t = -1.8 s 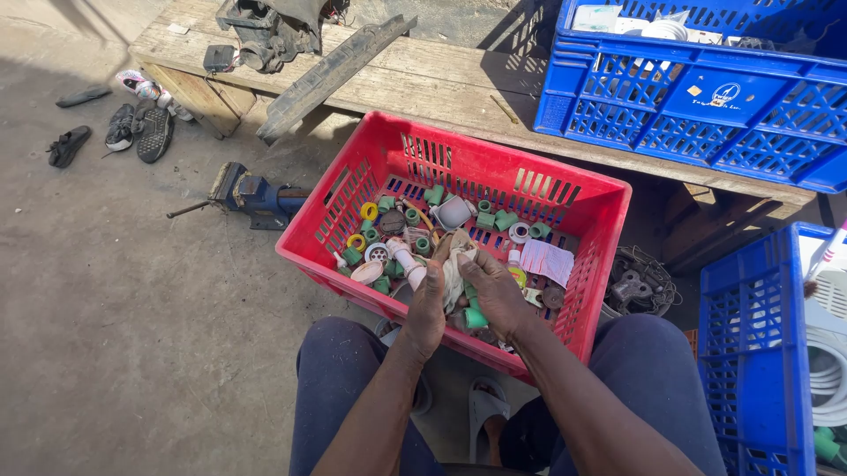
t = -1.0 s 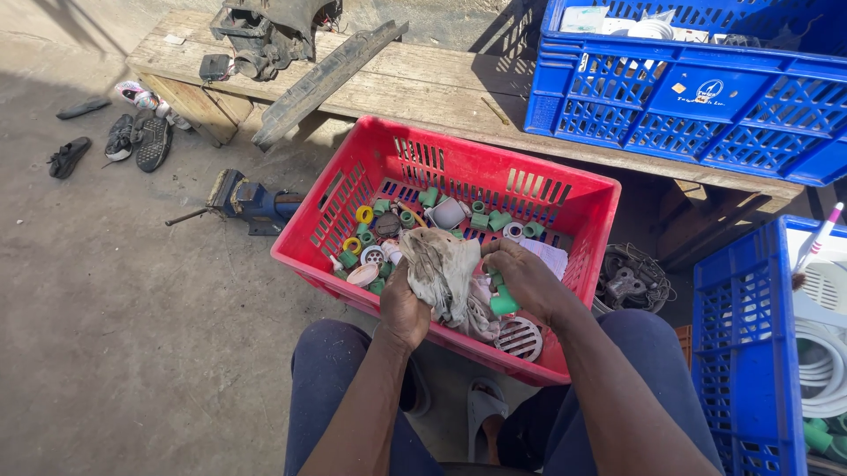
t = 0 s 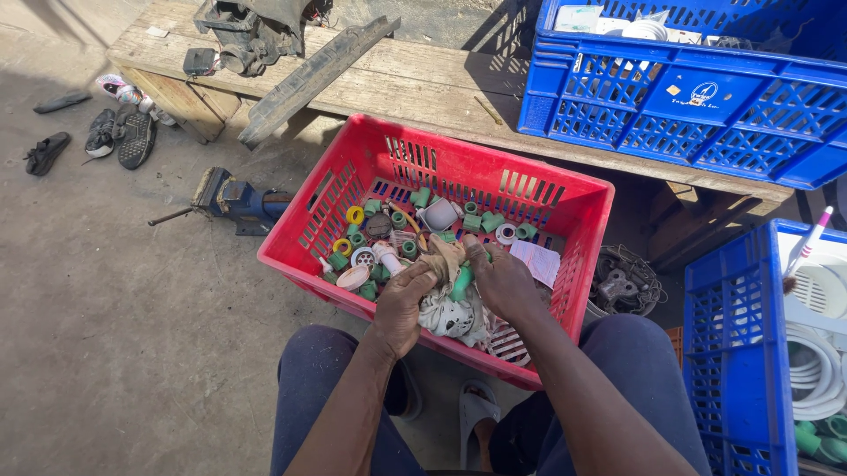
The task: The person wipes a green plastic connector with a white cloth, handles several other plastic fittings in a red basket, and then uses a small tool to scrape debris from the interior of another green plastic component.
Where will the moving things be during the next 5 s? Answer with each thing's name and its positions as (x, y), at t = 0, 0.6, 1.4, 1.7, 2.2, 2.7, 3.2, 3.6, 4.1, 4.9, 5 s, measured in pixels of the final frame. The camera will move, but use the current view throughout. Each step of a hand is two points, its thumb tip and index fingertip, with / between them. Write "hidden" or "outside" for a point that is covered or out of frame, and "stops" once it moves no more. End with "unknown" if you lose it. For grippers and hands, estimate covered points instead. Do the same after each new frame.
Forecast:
dirty white cloth: (450, 301) (443, 317) (452, 313) (443, 300) (468, 272) (430, 317) (438, 302) (470, 304) (440, 323) (459, 296) (454, 288)
green plastic elbow connector: (462, 280) (443, 290) (441, 283) (442, 260) (474, 280) (428, 280) (453, 274) (479, 281) (446, 305) (459, 304) (461, 304)
left hand: (429, 274)/(439, 265) (445, 257)/(460, 282) (429, 272)/(436, 280) (422, 256)/(439, 248) (466, 274)/(475, 255) (413, 256)/(423, 265) (409, 256)/(415, 247) (465, 284)/(465, 264) (446, 266)/(462, 278) (460, 274)/(462, 254) (450, 266)/(458, 248)
right hand: (479, 237)/(474, 260) (445, 266)/(447, 265) (455, 258)/(462, 270) (471, 238)/(462, 261) (469, 256)/(474, 287) (445, 264)/(449, 277) (466, 237)/(463, 254) (488, 247)/(488, 263) (448, 243)/(448, 277) (470, 241)/(472, 257) (480, 240)/(475, 253)

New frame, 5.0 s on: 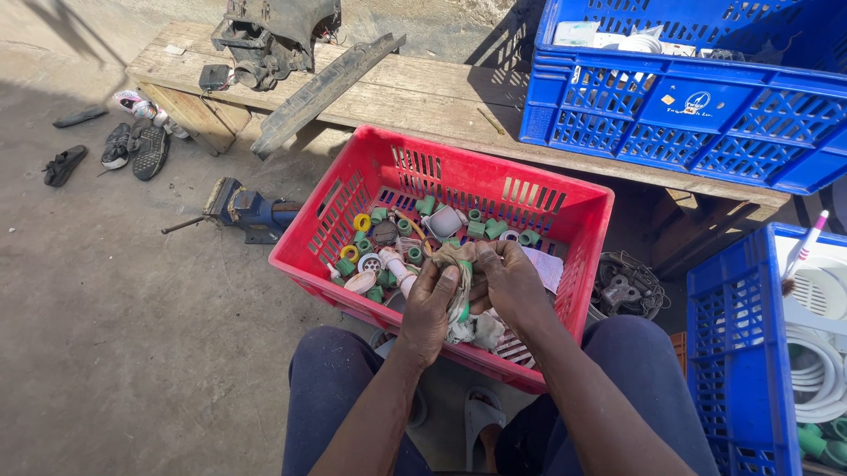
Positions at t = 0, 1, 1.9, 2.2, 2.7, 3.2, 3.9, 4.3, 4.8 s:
dirty white cloth: (458, 291) (420, 276) (444, 305) (439, 271) (431, 331) (442, 280) (433, 282) (444, 257) (433, 262)
green plastic elbow connector: (464, 307) (424, 293) (443, 283) (460, 300) (425, 294) (445, 285) (452, 281) (463, 290) (446, 285)
left hand: (454, 270)/(461, 253) (412, 256)/(418, 259) (421, 260)/(436, 258) (448, 274)/(442, 273) (419, 272)/(420, 286) (426, 253)/(434, 277) (400, 251)/(424, 251) (452, 269)/(447, 245) (431, 251)/(443, 245)
right hand: (482, 245)/(478, 258) (412, 307)/(421, 278) (451, 261)/(458, 285) (455, 273)/(451, 307) (433, 279)/(440, 291) (457, 265)/(456, 292) (467, 263)/(448, 296) (461, 269)/(459, 298) (457, 263)/(442, 257)

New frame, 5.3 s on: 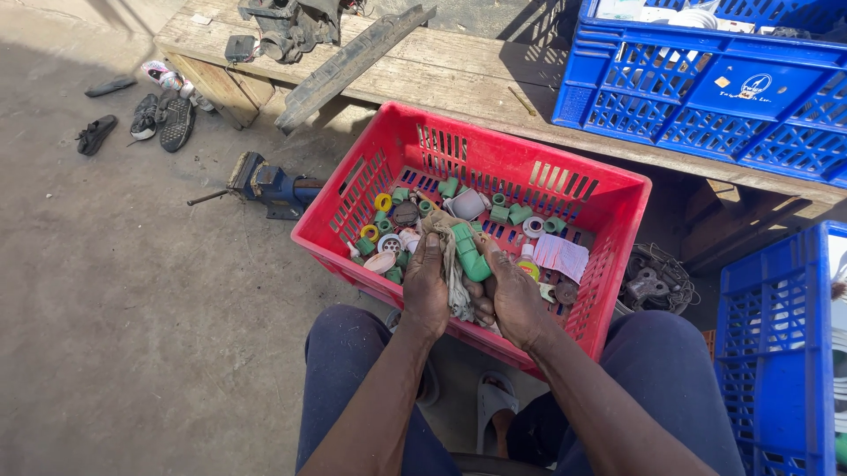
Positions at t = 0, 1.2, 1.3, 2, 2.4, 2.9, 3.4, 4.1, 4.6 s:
dirty white cloth: (450, 264) (448, 261) (447, 263) (439, 242) (440, 244) (447, 262) (458, 263) (431, 263) (403, 239)
green plastic elbow connector: (468, 253) (465, 248) (462, 248) (457, 246) (456, 247) (462, 243) (799, 237) (809, 369) hidden
left hand: (433, 241)/(440, 224) (451, 238)/(448, 211) (448, 237)/(446, 213) (441, 239)/(429, 208) (437, 239)/(431, 211) (423, 227)/(436, 217) (429, 248)/(439, 214) (377, 254)/(401, 233) (344, 203)/(374, 189)
right hand: (498, 245)/(466, 241) (454, 271)/(467, 213) (452, 278)/(466, 216) (473, 268)/(462, 241) (475, 267)/(461, 241) (483, 246)/(468, 254) (823, 225)/(811, 243) (797, 363)/(789, 367) (604, 243)/(609, 253)

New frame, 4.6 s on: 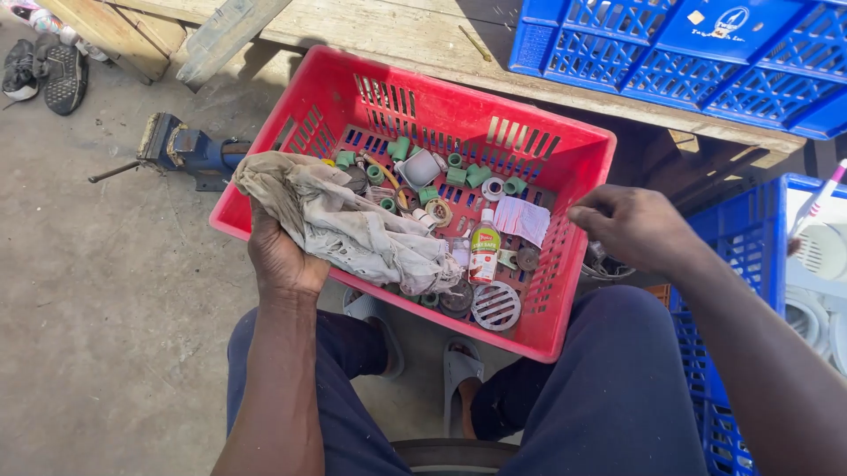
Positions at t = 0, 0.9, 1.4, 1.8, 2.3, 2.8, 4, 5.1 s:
dirty white cloth: (341, 222) (375, 220) (428, 271) (422, 293) (431, 286) (441, 308) (401, 292) (406, 311)
green ribbed plastic fitting: (427, 194) (427, 186) (434, 249) (416, 268) (431, 269) (427, 287) (383, 261) (397, 257)
left hand: (261, 184)/(299, 162) (333, 159)/(360, 153) (411, 227)/(441, 204) (402, 239)/(418, 218) (406, 239)/(420, 223) (414, 237)/(443, 256) (344, 232)/(400, 237) (361, 234)/(389, 252)
right hand: (570, 210)/(574, 219) (426, 186)/(433, 181) (431, 258)/(440, 225) (412, 285)/(412, 251) (428, 278)/(436, 246) (432, 255)/(435, 262) (399, 263)/(411, 261) (405, 263)/(414, 274)

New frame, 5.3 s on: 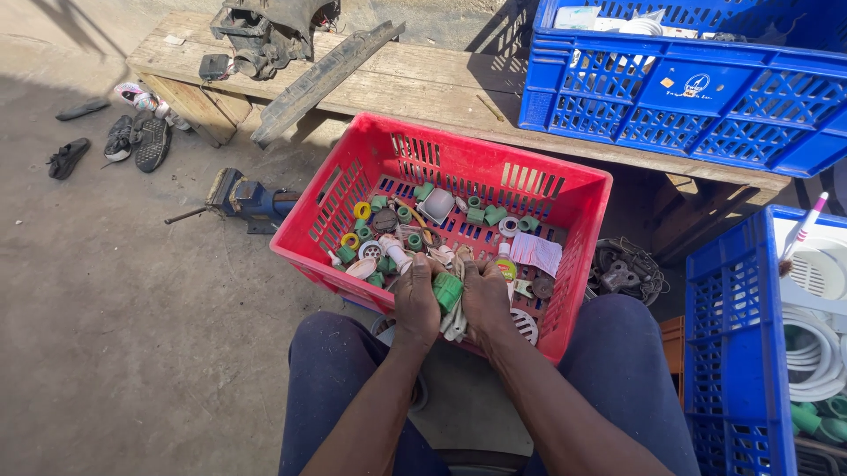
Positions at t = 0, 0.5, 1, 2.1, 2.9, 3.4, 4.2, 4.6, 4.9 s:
dirty white cloth: (455, 311) (439, 308) (457, 316) (457, 306) (459, 310) (448, 292) (463, 296) (450, 319) (459, 308)
green ribbed plastic fitting: (447, 290) (427, 281) (435, 291) (443, 284) (446, 288) (431, 283) (447, 282) (440, 281) (446, 287)
left hand: (415, 255)/(445, 274) (402, 259)/(430, 278) (391, 268)/(431, 270) (406, 260)/(455, 268) (430, 257)/(438, 281) (409, 265)/(434, 279) (430, 255)/(441, 252) (418, 259)/(444, 270) (422, 264)/(447, 276)
right hand: (461, 255)/(461, 268) (446, 265)/(452, 277) (468, 268)/(465, 280) (465, 263)/(458, 274) (453, 261)/(459, 269) (454, 266)/(455, 275) (470, 250)/(470, 258) (460, 261)/(464, 277) (464, 256)/(469, 270)

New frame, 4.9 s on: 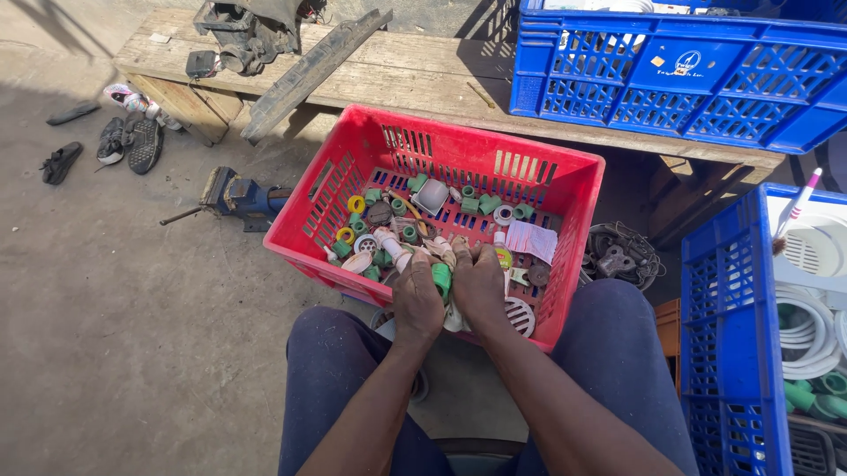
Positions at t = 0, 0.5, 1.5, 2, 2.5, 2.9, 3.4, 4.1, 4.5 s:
dirty white cloth: (454, 297) (443, 275) (473, 271) (423, 268) (432, 278) (441, 275) (438, 282) (447, 270) (453, 263)
green ribbed plastic fitting: (441, 278) (430, 275) (443, 267) (403, 260) (419, 267) (429, 275) (427, 272) (421, 268) (446, 280)
left hand: (415, 255)/(441, 266) (408, 257)/(437, 263) (412, 250)/(449, 253) (382, 246)/(403, 252) (396, 248)/(420, 256) (408, 247)/(432, 262) (396, 248)/(432, 254) (394, 250)/(425, 258) (422, 250)/(445, 267)
right hand: (458, 246)/(463, 260) (453, 250)/(457, 263) (471, 227)/(475, 246) (415, 272)/(419, 249) (426, 259)/(438, 267) (449, 253)/(455, 267) (448, 254)/(449, 265) (421, 264)/(433, 274) (453, 256)/(455, 270)

